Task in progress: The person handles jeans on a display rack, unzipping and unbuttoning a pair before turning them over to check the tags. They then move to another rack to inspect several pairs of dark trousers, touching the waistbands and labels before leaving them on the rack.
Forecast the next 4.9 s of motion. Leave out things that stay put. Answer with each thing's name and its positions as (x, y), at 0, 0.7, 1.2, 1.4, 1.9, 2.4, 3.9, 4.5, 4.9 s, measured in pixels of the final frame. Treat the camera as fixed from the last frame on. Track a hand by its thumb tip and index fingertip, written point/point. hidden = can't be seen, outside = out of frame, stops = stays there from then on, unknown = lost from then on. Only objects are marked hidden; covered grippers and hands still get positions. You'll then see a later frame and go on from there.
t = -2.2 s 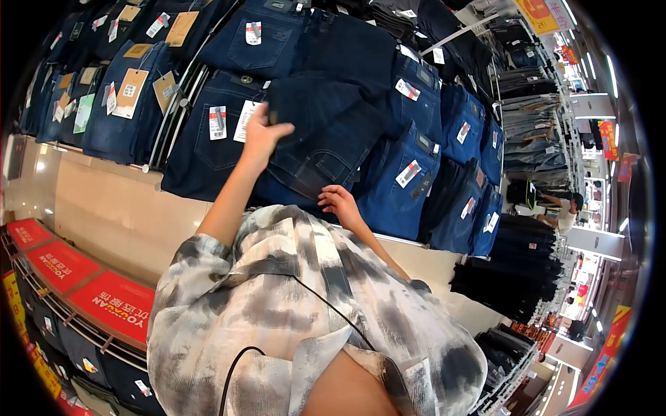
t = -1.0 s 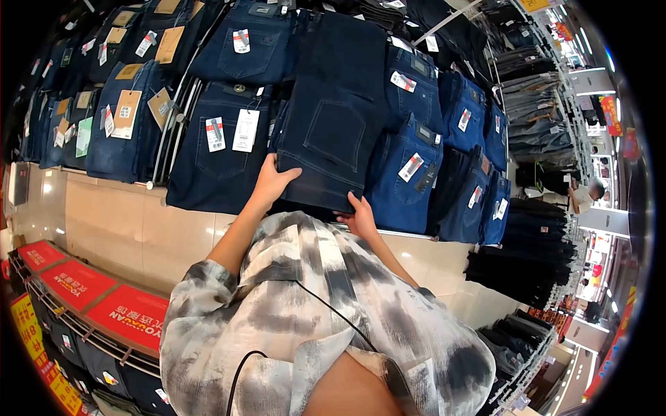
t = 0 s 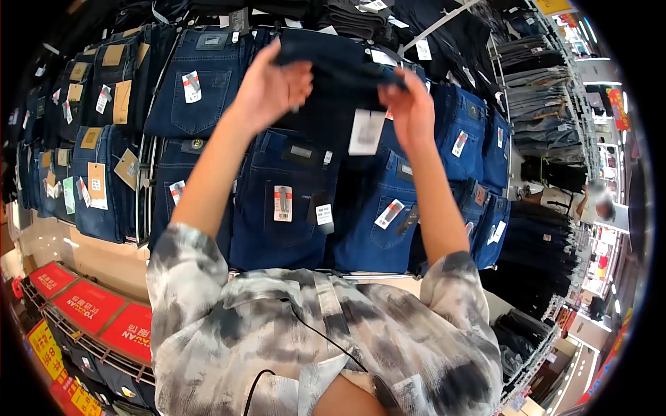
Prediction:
dark navy jeans with white tags: (335, 85) (311, 84) (310, 84) (306, 82) (317, 80) stops
left hand: (282, 49)/(309, 66) (270, 114)/(251, 100) (253, 122)/(245, 127) (247, 121)/(240, 110) (306, 128)/(308, 104) (312, 125)/(315, 102) (342, 303)/(342, 288) (442, 289)/(448, 273) (450, 268)/(456, 253)
right hand: (410, 79)/(395, 69) (351, 123)/(367, 114) (351, 134)/(357, 135) (353, 137)/(365, 126) (311, 130)/(316, 108) (316, 128)/(318, 109) (359, 339)/(359, 331) (398, 335)/(394, 329) (424, 345)/(422, 341)

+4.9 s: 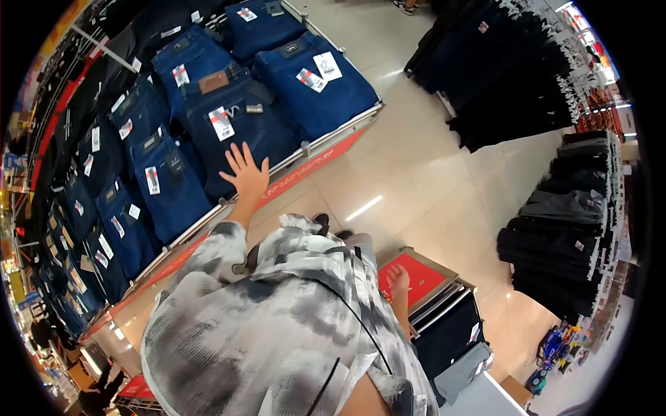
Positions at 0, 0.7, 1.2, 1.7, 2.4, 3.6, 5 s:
left hand: (266, 161)/(244, 144) (352, 102)/(338, 85) (351, 101)/(337, 82) (357, 110)/(333, 89) (295, 31)/(274, 34) outside outside
right hand: (401, 266)/(396, 262) (457, 175)/(452, 177) (432, 124)/(426, 127) (441, 51)/(437, 52) (424, 28)/(423, 32) outside outside

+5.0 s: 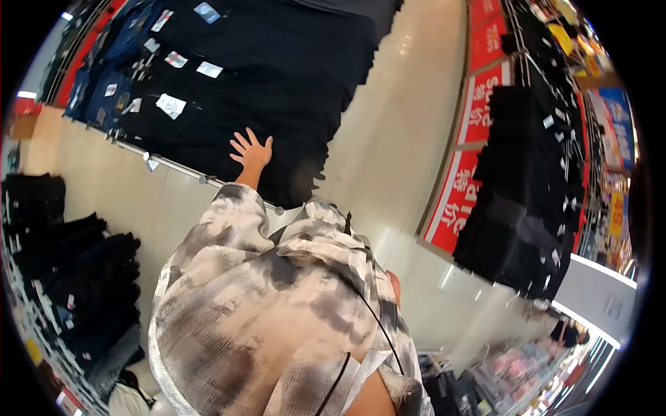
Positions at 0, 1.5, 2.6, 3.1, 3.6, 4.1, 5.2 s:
navy trousers with blue hang tag: (276, 33) (276, 33) (238, 40) (235, 37) (239, 32) (254, 17) (328, 50)
left hand: (270, 138)/(246, 128) (269, 127)/(243, 135) (170, 20)/(162, 39) (167, 14)/(157, 31) (165, 6)/(159, 19) outside (318, 25)/(314, 26)
right hand: (386, 275)/(385, 269) (328, 27)/(315, 19) (286, 34)/(270, 30) (288, 34)/(271, 31) (288, 33)/(272, 29) (289, 25)/(275, 22) (345, 4)/(329, 10)

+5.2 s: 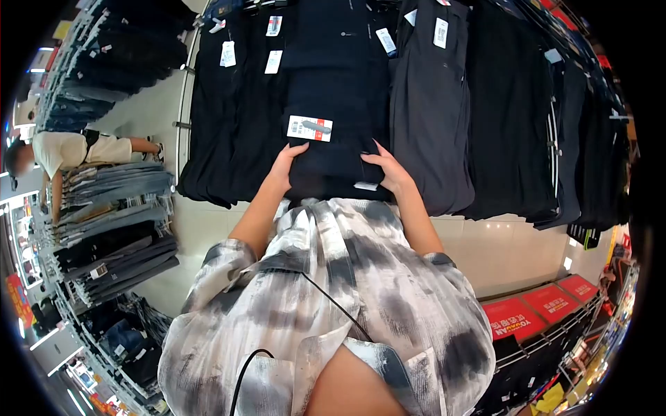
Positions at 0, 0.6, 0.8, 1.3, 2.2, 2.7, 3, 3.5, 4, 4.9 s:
navy trousers with blue hang tag: (335, 161) (333, 156) (327, 142) (330, 149) (333, 147) (333, 152) (333, 151) (331, 151) (324, 161) (322, 158)
left hand: (307, 143)/(315, 138) (322, 154)/(322, 142) (313, 140)/(307, 123) (329, 138)/(333, 121) (326, 133)/(333, 116) (330, 129)/(332, 115) (339, 126)/(333, 112) (326, 133)/(323, 120) (321, 130)/(314, 126) (324, 141)/(319, 134)
right hand: (362, 157)/(358, 142) (355, 139)/(353, 131) (351, 125)/(350, 114) (345, 124)/(345, 113) (339, 125)/(342, 121) (341, 136)/(346, 136) (346, 158)/(351, 156) (332, 165)/(342, 165) (333, 134)/(328, 132) (316, 130)/(311, 136)

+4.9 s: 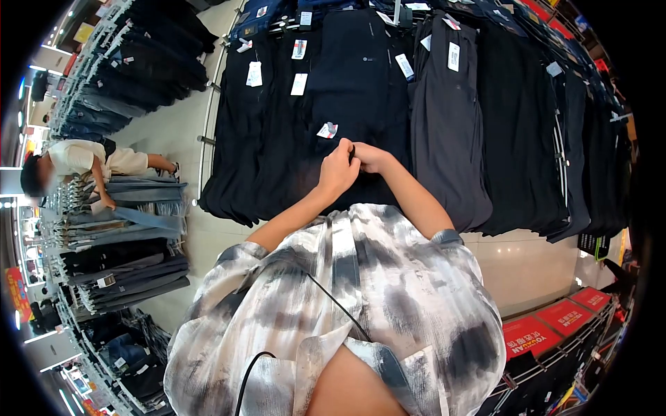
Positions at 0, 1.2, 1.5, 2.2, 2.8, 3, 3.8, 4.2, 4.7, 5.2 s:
navy trousers with blue hang tag: (352, 175) (330, 172) (328, 171) (338, 168) (347, 171) (349, 174) (345, 167) (343, 164) stops
left hand: (355, 158)/(350, 150) (360, 186)/(362, 188) (357, 186)/(359, 189) (347, 169)/(351, 171) (345, 170)/(344, 161) (357, 188)/(354, 178) (348, 184)/(343, 186) (351, 172)/(340, 172) (346, 181)/(338, 182) (347, 185)/(338, 184)
right hand: (344, 149)/(339, 155) (330, 159)/(325, 161) (328, 161)/(323, 162) (337, 168)/(333, 169) (361, 161)/(355, 150) (367, 172)/(365, 166) (358, 163)/(363, 160) (349, 167)/(356, 168) (365, 138)/(372, 137) (364, 120)/(368, 113)

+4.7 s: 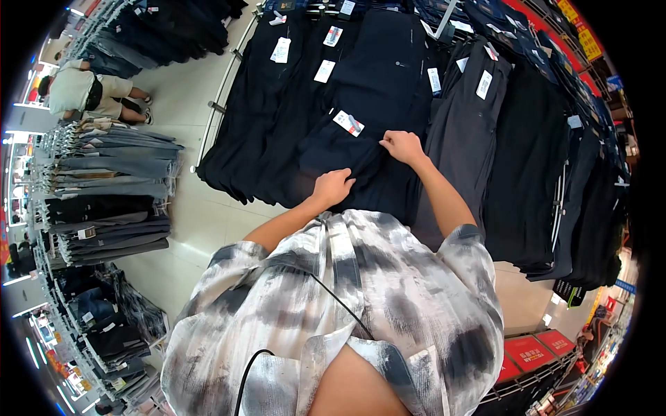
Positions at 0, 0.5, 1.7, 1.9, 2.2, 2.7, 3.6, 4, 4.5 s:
navy trousers with blue hang tag: (354, 163) (353, 161) (312, 185) (306, 186) (305, 180) (314, 174) (304, 166) (306, 170) (297, 168)
left hand: (354, 181)/(345, 180) (354, 185)/(345, 182) (293, 189)/(290, 182) (295, 190)/(294, 182) (293, 185)/(298, 179) (304, 202)/(302, 180) (296, 180)/(304, 182) (293, 189)/(291, 180) (288, 190)/(285, 177)
right hand: (382, 143)/(388, 142) (384, 124)/(389, 117) (306, 220)/(300, 212) (307, 191)/(306, 174) (301, 187)/(304, 175) (333, 137)/(334, 128) (309, 187)/(308, 181) (319, 190)/(319, 178) (301, 178)/(304, 173)

